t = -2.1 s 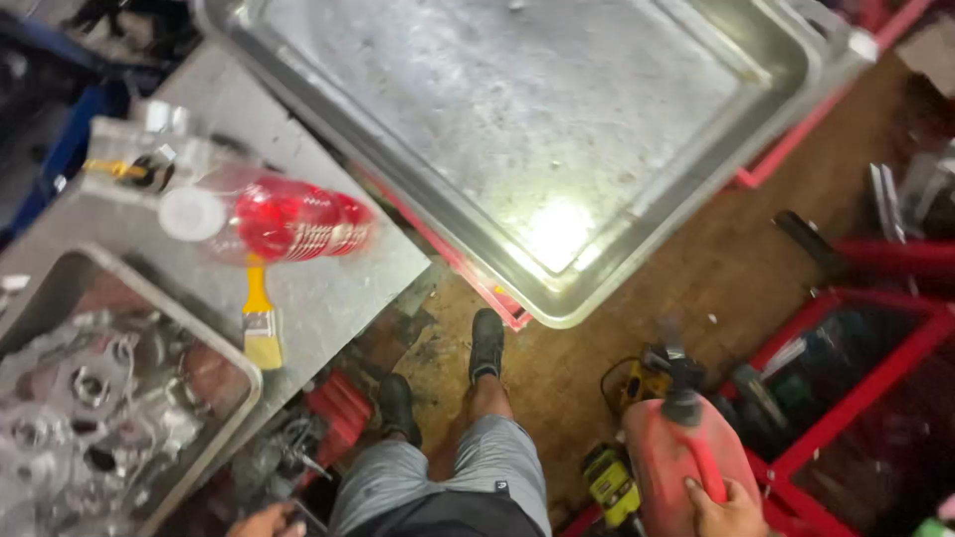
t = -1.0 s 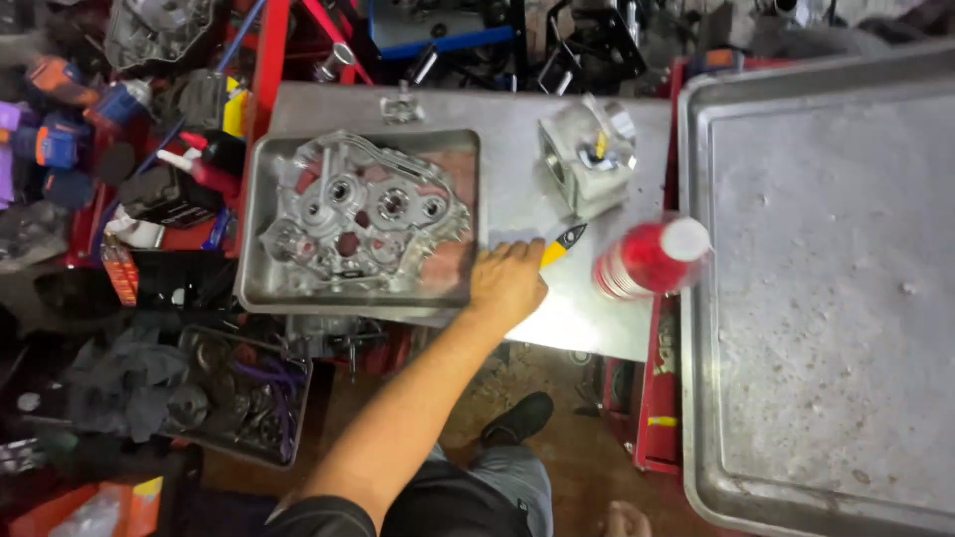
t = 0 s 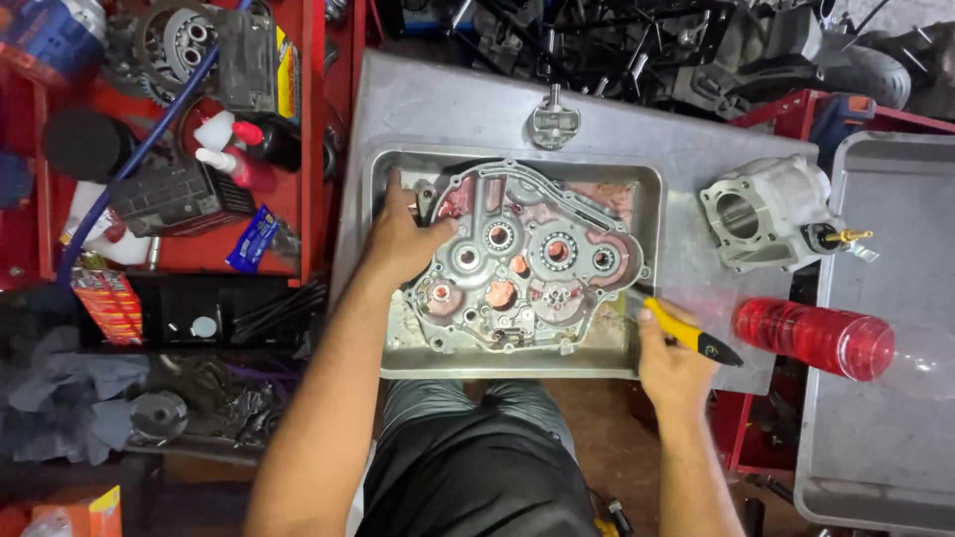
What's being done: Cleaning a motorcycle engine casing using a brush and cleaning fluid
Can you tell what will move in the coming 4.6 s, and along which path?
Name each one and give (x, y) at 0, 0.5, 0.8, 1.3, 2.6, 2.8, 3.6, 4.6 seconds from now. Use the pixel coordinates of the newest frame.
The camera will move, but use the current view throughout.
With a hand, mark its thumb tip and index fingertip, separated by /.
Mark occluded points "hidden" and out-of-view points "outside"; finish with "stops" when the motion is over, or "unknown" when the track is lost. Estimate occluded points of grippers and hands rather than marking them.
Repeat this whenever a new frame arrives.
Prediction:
yellow-handled paintbrush: (675, 324) (645, 321) (638, 316) (619, 340) (614, 261) (576, 286) (582, 291) (502, 308)
grey engine crankcase half: (515, 257) (518, 262) (514, 268) (487, 247) (554, 241) (550, 249) (549, 231) (576, 242)
small metal wash tray: (512, 264) (509, 270) (500, 273) (523, 259) (534, 248) stops
left hand: (453, 231)/(392, 177) (449, 223)/(446, 199) (452, 226)/(409, 184) (426, 218)/(403, 181) (514, 211)/(502, 198) (519, 220)/(504, 204) (534, 206)/(518, 183) (560, 215)/(543, 201)
right hand: (644, 313)/(653, 304) (622, 309)/(629, 303) (612, 307)/(624, 300) (605, 330)/(617, 321) (616, 271)/(620, 259) (585, 305)/(591, 294) (576, 313)/(571, 291) (513, 340)/(509, 313)

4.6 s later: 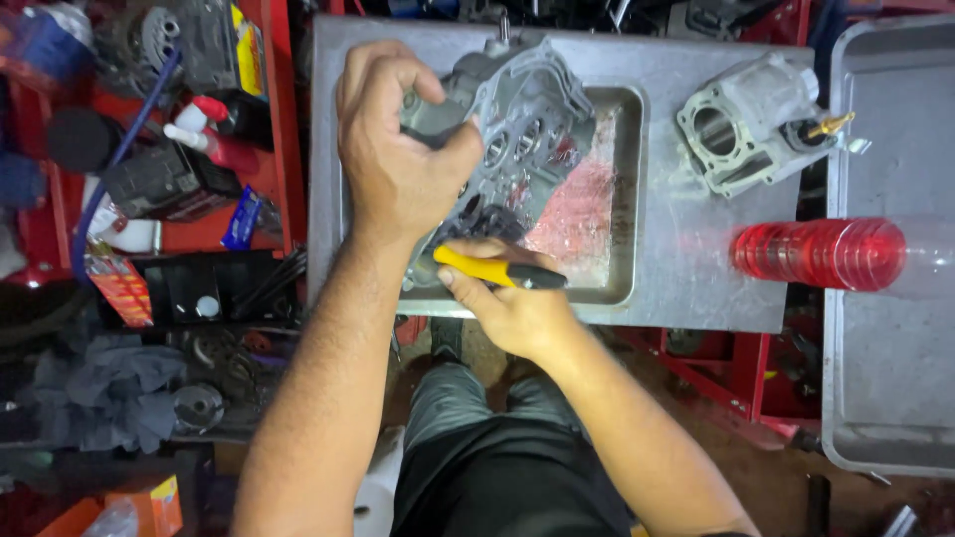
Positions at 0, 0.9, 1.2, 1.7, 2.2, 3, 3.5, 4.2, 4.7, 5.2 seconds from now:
yellow-handled paintbrush: (477, 267) (534, 276) (544, 248) (577, 250) (550, 224) (558, 214) (574, 179) (599, 183) (606, 153) (602, 163)
grey engine crankcase half: (492, 157) (480, 157) (484, 154) (491, 158) (509, 157) (514, 159) (520, 165) (513, 160) (496, 160) (505, 162)
left hand: (464, 124)/(431, 103) (452, 122)/(415, 104) (457, 124)/(423, 103) (467, 118)/(432, 100) (476, 119)/(449, 100) (497, 104)/(447, 99) (503, 95)/(466, 99) (499, 99)/(461, 97) (479, 92)/(443, 98) (466, 91)/(434, 97)
right hand: (448, 275)/(446, 250) (521, 288)/(512, 262) (528, 255)/(524, 233) (566, 255)/(575, 245) (520, 224)/(521, 199) (533, 212)/(533, 191) (527, 163)/(543, 148) (558, 164)/(575, 144) (563, 141)/(579, 125) (580, 158)/(590, 145)

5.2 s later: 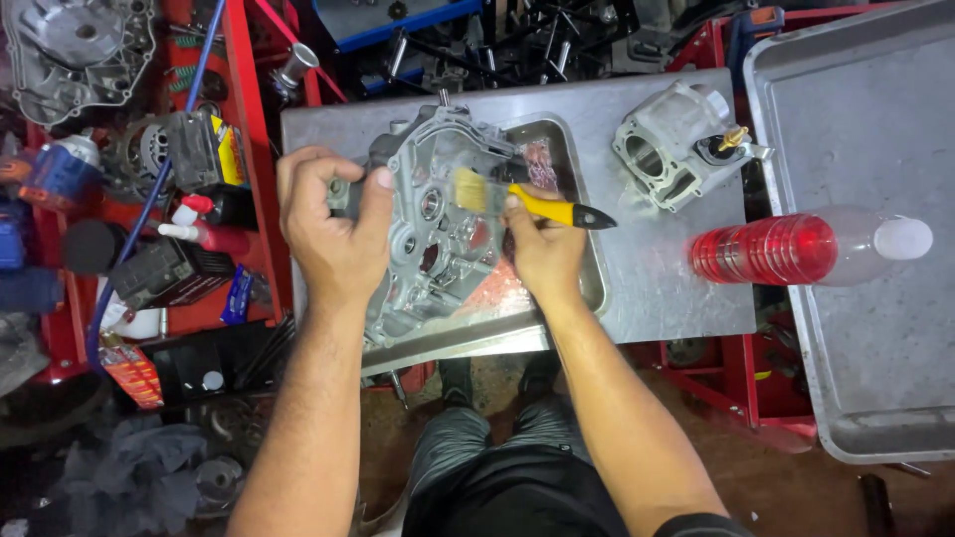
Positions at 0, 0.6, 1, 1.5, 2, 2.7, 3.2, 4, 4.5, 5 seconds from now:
yellow-handled paintbrush: (533, 203) (537, 178) (531, 197) (539, 193) (545, 190) (518, 238) (507, 230) (492, 301) (516, 267) (525, 249)
grey engine crankcase half: (425, 221) (449, 214) (447, 225) (451, 222) (448, 223) (456, 220) (464, 229) (465, 225) stops
left hand: (379, 169)/(353, 178) (405, 170)/(367, 178) (418, 168)/(382, 175) (429, 181)/(390, 187) (412, 192)/(381, 191) (417, 188)/(388, 189) (426, 195)/(397, 192) (432, 188)/(398, 185) (441, 188)/(407, 184) (447, 190)/(412, 185)
right hand: (511, 201)/(519, 189) (517, 190)/(529, 176) (499, 200)/(505, 189) (513, 195)/(521, 181) (524, 192)/(530, 182) (501, 243)/(503, 230) (487, 238)/(499, 265) (482, 311)/(476, 293) (511, 279)/(506, 259) (513, 255)/(524, 281)

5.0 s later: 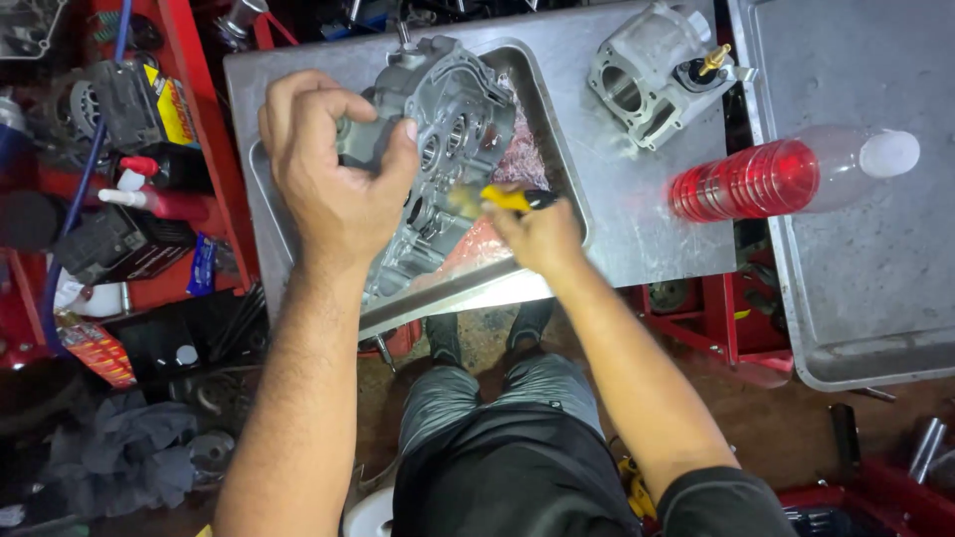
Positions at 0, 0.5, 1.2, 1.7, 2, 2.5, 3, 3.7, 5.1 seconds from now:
yellow-handled paintbrush: (501, 198) (502, 172) (527, 132) (511, 169) (489, 208) (463, 217) (460, 155) (508, 171) (475, 153)
grey engine crankcase half: (427, 161) (424, 162) (416, 159) (424, 159) (419, 165) (417, 163) (415, 178) (410, 168) (410, 183)
left hand: (403, 127)/(362, 120) (396, 132)/(358, 125) (394, 124)/(349, 127) (402, 126)/(362, 128) (392, 128)/(351, 133) (359, 101)/(327, 119) (347, 101)/(328, 122) (358, 111)/(334, 127) (361, 132)/(316, 149)
right hand: (488, 206)/(502, 234) (487, 177)/(514, 222) (512, 140)/(523, 126) (489, 192)/(491, 176) (470, 210)/(477, 200) (429, 218)/(427, 202) (424, 148)/(433, 126) (474, 170)/(484, 152) (437, 146)/(440, 114)

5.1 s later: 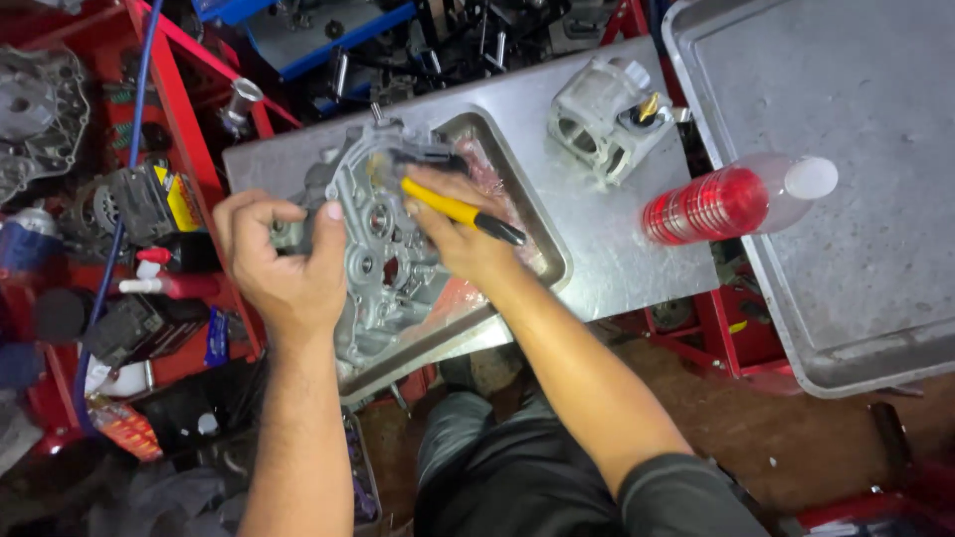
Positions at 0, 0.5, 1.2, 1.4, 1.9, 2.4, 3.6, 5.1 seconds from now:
yellow-handled paintbrush: (440, 203) (469, 203) (468, 143) (502, 146) (482, 188) (478, 215) (493, 165) (443, 313)
grey engine crankcase half: (380, 239) (379, 224) (390, 236) (389, 226) (395, 225) (388, 234) (382, 234) (347, 255)
left hand: (331, 201)/(294, 220) (337, 184)/(302, 207) (354, 197)/(318, 215) (353, 185)/(317, 206) (367, 185)/(329, 205) (366, 188)/(331, 209) (372, 189)/(334, 208) (343, 219)/(253, 165)
right hand: (405, 201)/(405, 174) (457, 203)/(456, 191) (432, 151)/(434, 115) (476, 150)/(478, 127) (457, 202)/(459, 190) (454, 224)/(453, 233) (480, 187)/(487, 178) (436, 326)/(425, 293)

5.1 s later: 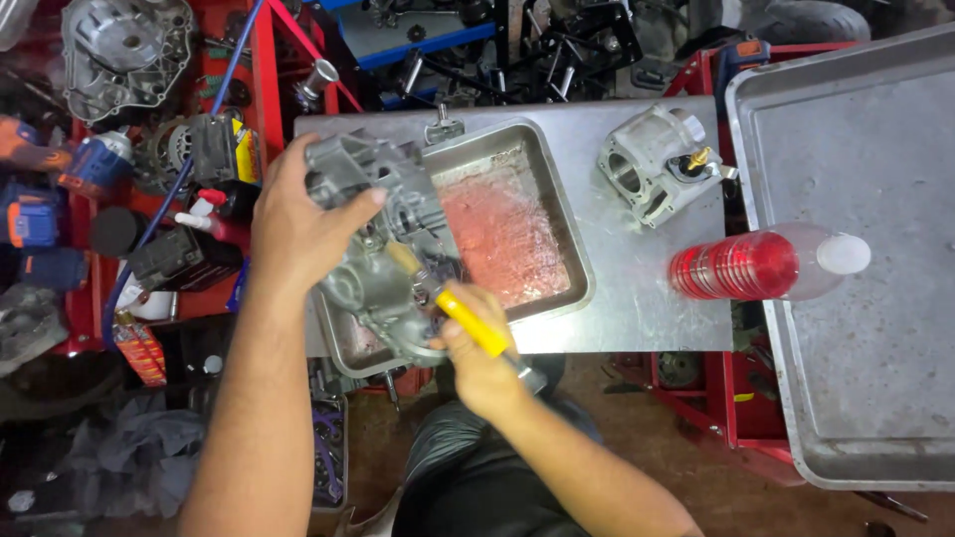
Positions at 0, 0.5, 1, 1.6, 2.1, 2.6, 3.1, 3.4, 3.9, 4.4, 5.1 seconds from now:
yellow-handled paintbrush: (460, 312) (464, 234) (471, 232) (537, 249) (478, 242) (442, 266) (439, 282) (439, 285) (452, 276) (457, 272) (464, 240)
grey engine crankcase half: (385, 239) (403, 245) (405, 233) (432, 182) (449, 173) (427, 169) (428, 166) (426, 169) (422, 177) (421, 178) (423, 170)
left hand: (390, 205)/(323, 141) (401, 210)/(349, 139) (400, 219)/(356, 143) (415, 192)/(361, 117) (439, 193)/(395, 133) (411, 159)/(358, 93) (411, 161)/(360, 93) (418, 161)/(365, 97) stops
right hand: (451, 322)/(447, 290) (437, 235)/(442, 210) (441, 232)/(447, 209) (528, 251)/(529, 243) (455, 242)/(459, 224) (417, 267)/(415, 251) (414, 287)/(412, 265) (424, 295)/(419, 272) (439, 281)/(438, 266) (441, 277)/(442, 257) (443, 241)/(448, 218)

